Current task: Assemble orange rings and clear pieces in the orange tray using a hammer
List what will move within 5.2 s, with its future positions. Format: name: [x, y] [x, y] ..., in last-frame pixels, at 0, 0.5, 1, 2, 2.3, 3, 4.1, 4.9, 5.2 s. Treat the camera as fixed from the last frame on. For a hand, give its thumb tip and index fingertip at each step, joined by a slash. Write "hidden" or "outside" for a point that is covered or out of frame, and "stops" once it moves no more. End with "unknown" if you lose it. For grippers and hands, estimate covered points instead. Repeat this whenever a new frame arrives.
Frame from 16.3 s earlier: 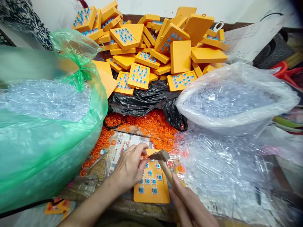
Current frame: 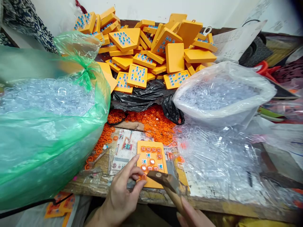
orange tray with blue squares: [152, 165] [152, 165] [152, 166] [144, 172] [148, 165] [145, 167] [152, 170] [151, 180] [144, 178]
small orange ring: [143, 178] [139, 176] [146, 202] stops
short clear plastic piece: hidden hidden hidden hidden [205, 112] [198, 119] [166, 176] [162, 183] [162, 183]
left hand: [140, 178]/[137, 156] [139, 177]/[137, 155] [139, 177]/[134, 157] [139, 177]/[133, 154] [142, 173]/[139, 149] [143, 165]/[134, 149] [153, 181]/[143, 162] [148, 177]/[140, 158] [137, 170]/[134, 158]

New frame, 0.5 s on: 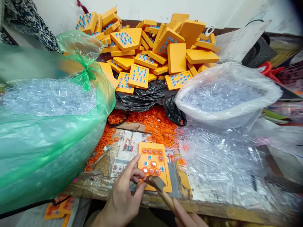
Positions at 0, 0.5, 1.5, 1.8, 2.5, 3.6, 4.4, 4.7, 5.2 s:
orange tray with blue squares: [154, 166] [154, 168] [146, 174] [150, 168] [147, 170] [154, 173] [154, 183] [146, 181] [154, 188]
small orange ring: [142, 180] [150, 208] stops
short clear plastic piece: hidden hidden hidden [210, 113] [203, 121] [170, 181] [166, 188] stops
left hand: [140, 180]/[139, 157] [140, 179]/[136, 159] [141, 180]/[134, 155] [144, 176]/[141, 150] [145, 168]/[135, 150] [156, 184]/[145, 164] [150, 179]/[142, 160] [139, 173]/[135, 159] [148, 179]/[141, 162]

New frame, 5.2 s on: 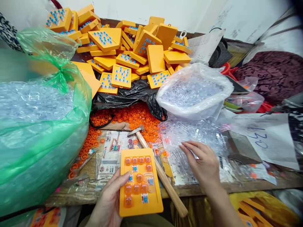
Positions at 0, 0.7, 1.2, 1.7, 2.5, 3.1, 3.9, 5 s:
orange tray with blue squares: [140, 182] [142, 177] [138, 175] [138, 176] [140, 173] [137, 173] [133, 168] [123, 179]
clear plastic strip: [181, 146] [138, 164] [134, 170] [137, 165] [137, 165] [137, 165] hidden hidden
clear plastic strip: hidden hidden hidden hidden [184, 136] [181, 130] [137, 189] [130, 192]
left hand: [132, 174]/[128, 160] [129, 164]/[130, 157] [132, 167]/[130, 156] [130, 162]/[128, 153] [129, 168]/[127, 155] [130, 174]/[127, 155] [143, 185]/[127, 166] [127, 190]/[119, 164]
right hand: [182, 146]/[180, 145] [143, 171]/[138, 170] [143, 166]/[155, 155] [156, 159]/[162, 144] [187, 137]/[181, 137] [181, 135]/[178, 128] [146, 183]/[157, 184] unknown

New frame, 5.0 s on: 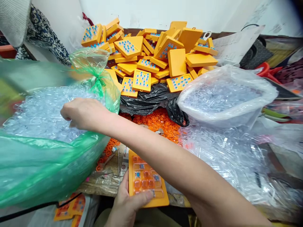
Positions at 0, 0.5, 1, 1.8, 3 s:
orange tray with blue squares: [147, 179] [148, 178] [156, 177] [158, 177] [147, 204]
small clear plastic piece: hidden [79, 107] [150, 176] [156, 182] hidden
left hand: [154, 190]/[140, 165] [154, 190]/[139, 162] [141, 169]/[144, 160] [150, 178]/[148, 167] [138, 197]/[140, 185]

